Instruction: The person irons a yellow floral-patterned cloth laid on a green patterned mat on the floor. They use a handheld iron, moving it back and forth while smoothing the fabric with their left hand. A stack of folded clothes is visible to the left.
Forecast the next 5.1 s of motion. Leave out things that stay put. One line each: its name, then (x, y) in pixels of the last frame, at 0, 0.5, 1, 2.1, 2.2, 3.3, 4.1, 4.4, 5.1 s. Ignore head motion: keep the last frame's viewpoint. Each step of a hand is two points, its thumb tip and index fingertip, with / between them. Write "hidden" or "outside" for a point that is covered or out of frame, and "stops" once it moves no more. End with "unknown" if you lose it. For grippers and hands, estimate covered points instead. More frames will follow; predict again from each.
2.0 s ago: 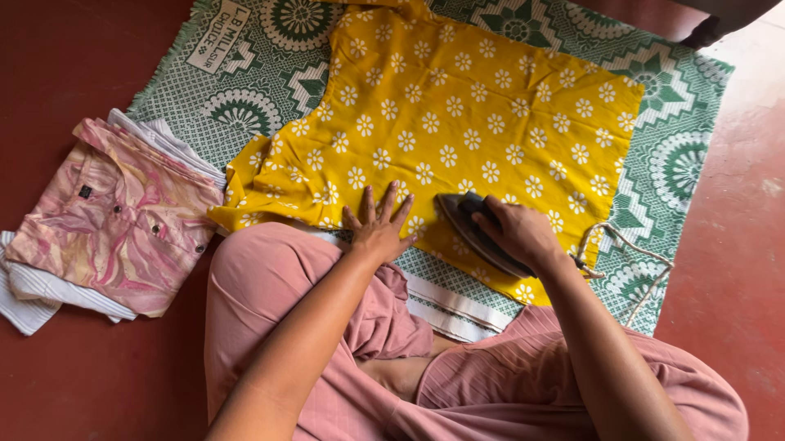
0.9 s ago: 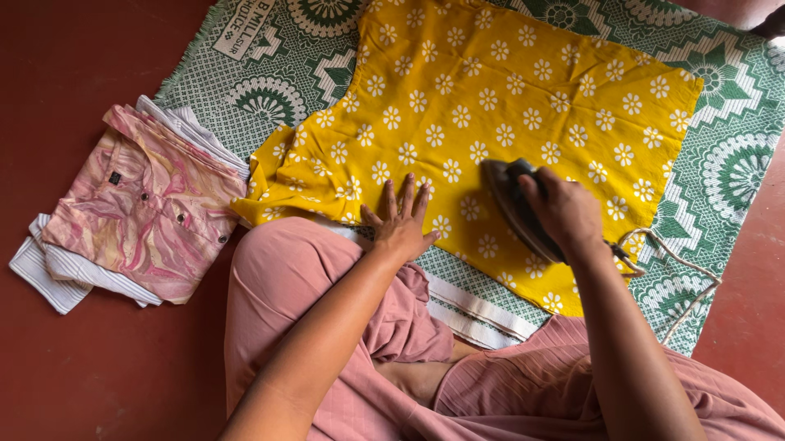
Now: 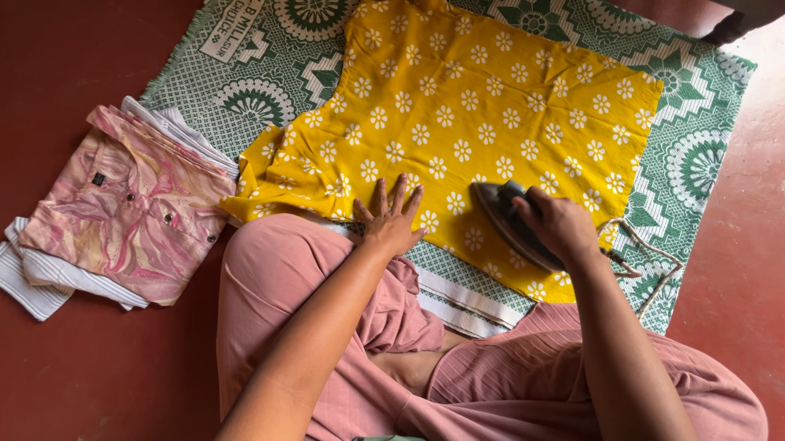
black electric iron: (516, 223) (524, 233) (534, 244) (579, 229) (574, 233) (438, 211) (357, 167) (336, 159) (371, 180)
yellow floral garment: (466, 137) (466, 137) (466, 137) (466, 137) (466, 137) (451, 143) (432, 133) (423, 130) (421, 130)
left hand: (426, 232)/(421, 186) (425, 232)/(420, 185) (423, 231)/(418, 184) (422, 230)/(418, 183) (422, 229)/(418, 183) (315, 181)/(290, 160) (302, 166)/(291, 168) (305, 182)/(293, 185) (279, 168)/(262, 150)
right hand: (516, 204)/(531, 205) (523, 221)/(532, 217) (536, 236)/(546, 229) (585, 208)/(601, 209) (579, 216)/(591, 215) (436, 208)/(448, 197) (347, 153)/(365, 147) (324, 143)/(343, 138) (364, 168)/(383, 161)

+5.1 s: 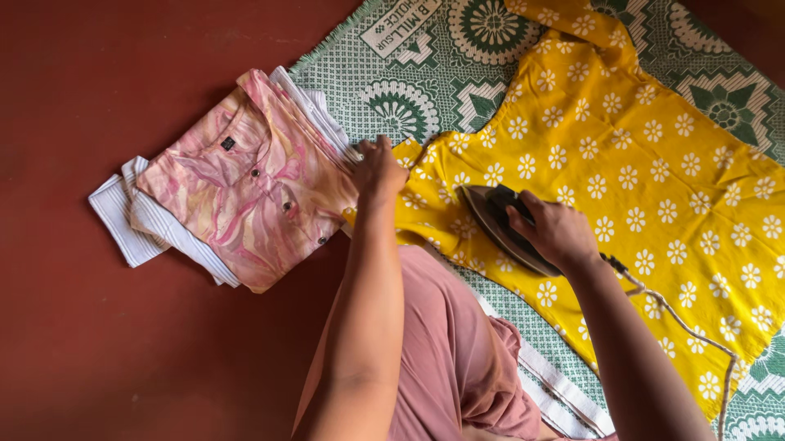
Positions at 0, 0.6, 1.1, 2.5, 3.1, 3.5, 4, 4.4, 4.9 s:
black electric iron: (508, 227) (504, 227) (462, 187) (461, 184) (509, 255) (511, 259) (476, 199) (479, 183) (530, 218)
left hand: (398, 173)/(383, 147) (371, 153)/(358, 141) (420, 154)/(412, 166) (405, 185)/(402, 189) (403, 179)/(403, 188) stops
right hand: (508, 213)/(526, 209) (503, 212)/(519, 208) (455, 166)/(473, 162) (455, 163)/(471, 159) (506, 247)/(519, 237) (508, 252)/(523, 243) (470, 181)/(487, 174) (476, 160)/(493, 154) (533, 194)/(549, 196)

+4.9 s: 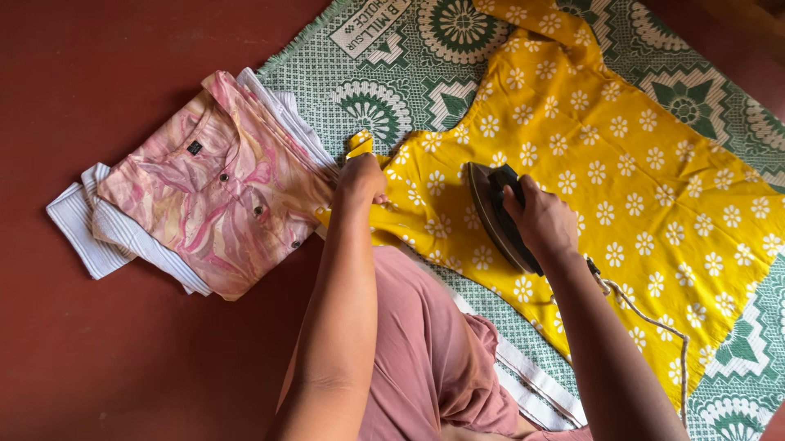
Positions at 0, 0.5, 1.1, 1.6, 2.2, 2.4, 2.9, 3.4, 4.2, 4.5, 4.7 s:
black electric iron: (503, 216) (491, 192) (460, 199) (438, 180) (485, 226) (507, 240) (524, 281) (579, 309) (649, 345) (678, 345) (692, 343)
yellow floral garment: (564, 196) (564, 197) (563, 193) (565, 193) (568, 194) (571, 196) (577, 196) (611, 217) stops
left hand: (380, 177)/(378, 185) (379, 176)/(380, 185) (378, 175)/(380, 182) (377, 176)/(378, 181) (377, 173)/(379, 181) (379, 170)/(381, 180) (390, 164)/(386, 175) (487, 208)/(491, 183) (505, 237)/(504, 224) (501, 236)/(503, 224) (497, 244)/(504, 233)
right hand: (505, 192)/(520, 193) (487, 167)/(504, 166) (454, 182)/(472, 178) (428, 165)/(441, 157) (481, 217)/(494, 205) (502, 228)/(515, 221) (522, 282)/(532, 267) (578, 303)/(588, 291) (656, 338)/(661, 326) (691, 329)/(700, 323) (710, 325)/(717, 328)

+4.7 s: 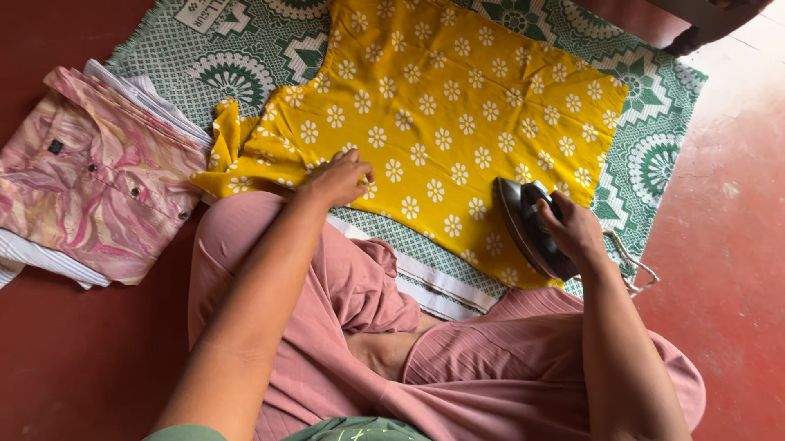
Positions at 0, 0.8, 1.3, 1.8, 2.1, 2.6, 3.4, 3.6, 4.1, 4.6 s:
black electric iron: (535, 227) (465, 216) (462, 217) (487, 202) (500, 215) (474, 234) (428, 208) (452, 206) (507, 203) (455, 200)
left hand: (362, 189)/(367, 180) (371, 206)/(383, 162) (374, 208)/(383, 159) (373, 208)/(384, 158) (374, 206)/(385, 158) (357, 195)/(380, 155) (349, 197)/(379, 155) (350, 194)/(380, 156) (353, 199)/(380, 157) (385, 201)/(383, 147)
right hand: (539, 205)/(552, 210) (461, 204)/(475, 202) (456, 208)/(469, 207) (487, 179)/(502, 184) (497, 197)/(512, 202) (467, 226)/(481, 222) (418, 200)/(436, 197) (444, 193)/(457, 190) (509, 177)/(525, 182) (449, 185)/(463, 188)

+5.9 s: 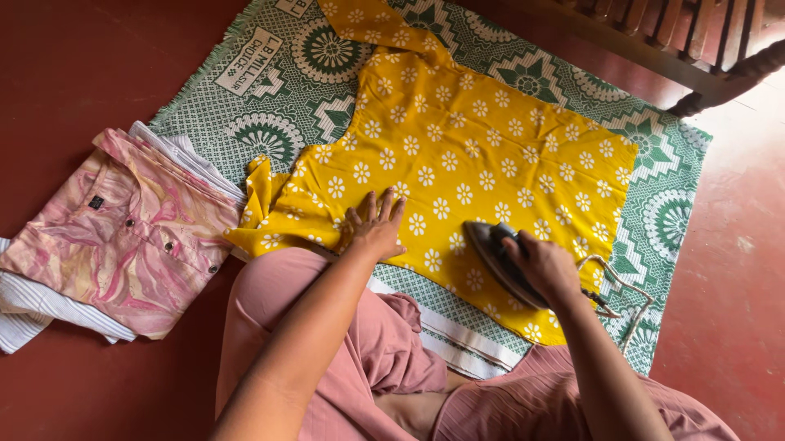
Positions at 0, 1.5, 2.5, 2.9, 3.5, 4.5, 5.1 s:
black electric iron: (507, 262) (530, 252) (480, 247) (501, 219) (439, 258) (401, 155) (371, 208)
yellow floral garment: (466, 194) (466, 194) (466, 194) (466, 194) (466, 194) (431, 192) (431, 191)
left hand: (403, 252)/(401, 198) (404, 254)/(405, 201) (400, 258)/(404, 203) (397, 262)/(403, 205) (341, 213)/(321, 187) (328, 194)/(305, 185) (304, 197)/(306, 184)
right hand: (506, 244)/(521, 248) (533, 224)/(547, 231) (477, 227)/(493, 232) (501, 190)/(518, 197) (435, 251)/(448, 244) (392, 124)/(411, 131) (361, 193)/(380, 194)

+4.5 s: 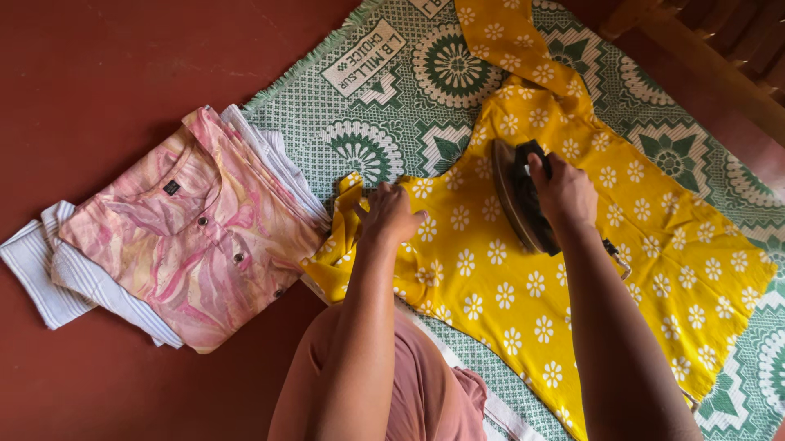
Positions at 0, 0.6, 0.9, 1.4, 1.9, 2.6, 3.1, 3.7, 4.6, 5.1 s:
black electric iron: (526, 196) (481, 256) (450, 252) (439, 256) (475, 291) (487, 302) (531, 327) (547, 258) (595, 366) (624, 341)
yellow floral garment: (542, 245) (550, 249) (545, 249) (551, 257) (550, 256) (556, 256) (557, 255) (561, 247) (601, 277) (601, 277)
left hand: (426, 215)/(398, 193) (396, 209)/(398, 192) (391, 194)/(389, 166) (381, 180)/(381, 147) (416, 194)/(410, 171) (422, 204)/(420, 182) (423, 213)/(412, 187) (425, 212)/(412, 183) (518, 292)/(520, 251) (535, 295)/(544, 252)
right hand: (531, 159)/(545, 170) (477, 237)/(494, 240) (440, 235)/(459, 233) (431, 243)/(447, 235) (472, 289)/(489, 282) (481, 304)/(498, 297) (528, 326)/(543, 318) (556, 233)/(573, 241) (601, 352)/(613, 354) (635, 312)/(645, 326)

